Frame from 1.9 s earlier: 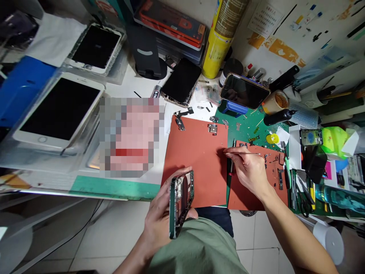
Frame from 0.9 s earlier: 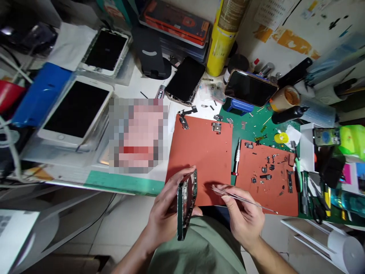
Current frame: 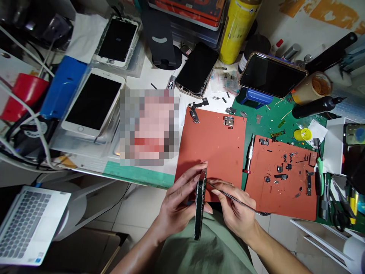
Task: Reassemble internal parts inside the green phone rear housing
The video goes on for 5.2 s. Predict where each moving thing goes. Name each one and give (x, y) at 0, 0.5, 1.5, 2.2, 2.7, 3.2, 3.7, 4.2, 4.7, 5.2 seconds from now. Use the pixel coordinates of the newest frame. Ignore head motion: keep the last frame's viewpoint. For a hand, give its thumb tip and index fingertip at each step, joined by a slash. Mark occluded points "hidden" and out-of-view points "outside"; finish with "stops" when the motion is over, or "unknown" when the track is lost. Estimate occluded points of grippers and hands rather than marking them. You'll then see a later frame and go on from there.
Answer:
green phone rear housing: (201, 205) (201, 203) hidden (177, 183) (181, 182) (183, 181) (187, 183) (186, 183) (183, 184) (188, 184)
metal tweezers: (235, 199) (234, 199) (226, 165) (253, 180) (255, 179) (254, 179) (247, 177) stops
right hand: (217, 192)/(211, 187) (217, 191)/(211, 187) (213, 172)/(213, 178) (245, 179)/(238, 180) (246, 178)/(238, 179) (245, 178)/(238, 180) (240, 176)/(239, 176) (240, 174)/(240, 173) stops

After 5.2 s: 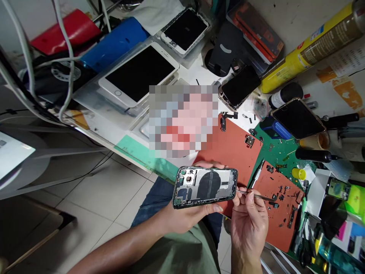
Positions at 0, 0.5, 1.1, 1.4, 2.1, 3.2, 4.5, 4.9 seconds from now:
green phone rear housing: (205, 186) (206, 189) (214, 200) (222, 206) (230, 209) (205, 183) (201, 177) (213, 187)
metal tweezers: (257, 196) (257, 196) (248, 217) (250, 220) (250, 228) (260, 193) (266, 198) (266, 198)
left hand: (222, 203)/(226, 198) (223, 205)/(234, 199) (225, 210)/(226, 168) (227, 211)/(234, 170) (229, 209)/(241, 172) (223, 197)/(215, 159) (209, 192)/(204, 160) (230, 203)/(238, 174)
right hand: (251, 193)/(251, 194) (251, 194)/(251, 192) (232, 207)/(237, 202) (232, 205)/(233, 198) (233, 209)/(232, 195) (254, 190)/(250, 191) (261, 194)/(254, 194) (257, 193)/(253, 192)

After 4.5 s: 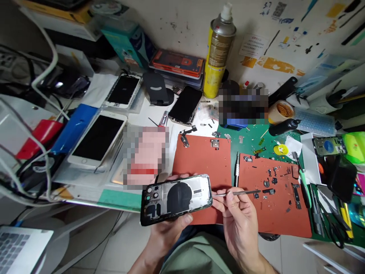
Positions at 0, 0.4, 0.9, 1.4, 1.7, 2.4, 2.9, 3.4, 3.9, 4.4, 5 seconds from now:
green phone rear housing: (177, 199) (180, 205) (190, 211) (193, 212) (171, 201) (174, 197) (177, 198) (180, 199) (193, 212) (199, 216) (207, 213)
metal tweezers: (237, 193) (239, 193) (235, 211) (231, 210) (233, 190) (235, 192) (233, 191) (235, 190) (233, 202) (234, 206) (233, 207)
left hand: (186, 210)/(177, 181) (201, 214)/(198, 184) (206, 218)/(194, 179) (206, 218)/(195, 180) (190, 209)/(178, 177) (183, 207)/(170, 175) (191, 211)/(177, 177) (197, 211)/(195, 184) (203, 216)/(197, 179) (209, 215)/(201, 178) (209, 210)/(207, 176)
right hand: (229, 192)/(227, 194) (229, 192)/(229, 192) (223, 208)/(221, 204) (216, 206)/(213, 200) (226, 189)/(225, 191) (227, 190)/(225, 194) (226, 191)/(226, 191) (229, 189)/(229, 189) (222, 202)/(217, 197) (218, 202)/(211, 196) (218, 202)/(209, 198)

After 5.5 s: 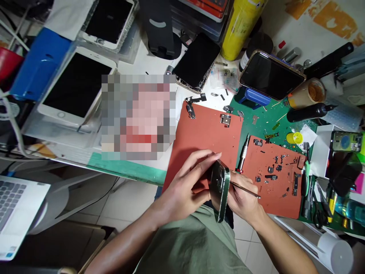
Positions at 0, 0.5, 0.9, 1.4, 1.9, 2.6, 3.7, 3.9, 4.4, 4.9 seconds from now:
green phone rear housing: (220, 190) (222, 192) (208, 191) (207, 200) (210, 204) (206, 201) (208, 167) stops
metal tweezers: (244, 190) (245, 180) (231, 173) (236, 198) (234, 207) (235, 209) (258, 166) (259, 168) (258, 169) (261, 178)
left hand: (210, 187)/(221, 155) (208, 186)/(223, 156) (211, 189)/(214, 156) (214, 197)/(214, 164) (210, 191)/(216, 167) (211, 193)/(213, 166) (213, 166)/(216, 157) (219, 168)/(222, 166) (216, 163)/(217, 165) (213, 160)/(214, 160)
right hand: (223, 180)/(214, 178) (222, 177)/(214, 178) (224, 175)/(219, 173) (220, 188)/(216, 181) (221, 191)/(213, 181) (221, 193)/(215, 180) (249, 165)/(245, 164) (247, 167)/(244, 165) (242, 169)/(241, 165) (241, 179)/(241, 173)

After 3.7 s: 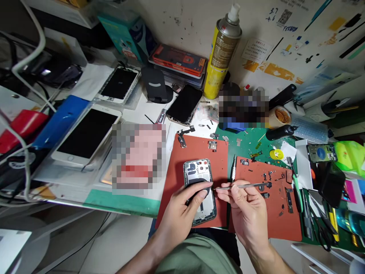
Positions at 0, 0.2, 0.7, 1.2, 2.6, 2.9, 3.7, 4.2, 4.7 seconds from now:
metal tweezers: (242, 186) (243, 189) (243, 190) (247, 198) (245, 199) (243, 195) (238, 191) (237, 189) (238, 250)
left hand: (205, 191)/(207, 182) (209, 192)/(213, 189) (207, 188)/(209, 189) (204, 184)/(207, 185) (206, 197)/(213, 194) (208, 201)/(213, 199) (206, 199)/(213, 197) (205, 196)/(212, 191) (206, 199)/(211, 200)
right hand: (234, 187)/(232, 186) (232, 189)/(230, 188) (230, 191)/(229, 187) (230, 201)/(229, 196) (230, 202)/(230, 198) (228, 197)/(228, 194) (227, 191)/(225, 191) (226, 189)/(226, 189) (223, 231)/(220, 225)

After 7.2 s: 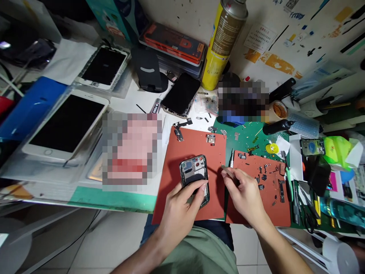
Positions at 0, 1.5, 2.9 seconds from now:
metal tweezers: (233, 177) (238, 168) (242, 179)
left hand: (201, 186)/(207, 182) (197, 179)/(202, 175) (197, 174)/(199, 168)
right hand: (226, 175)/(221, 174) (229, 168)/(225, 170) (230, 182)/(222, 179)

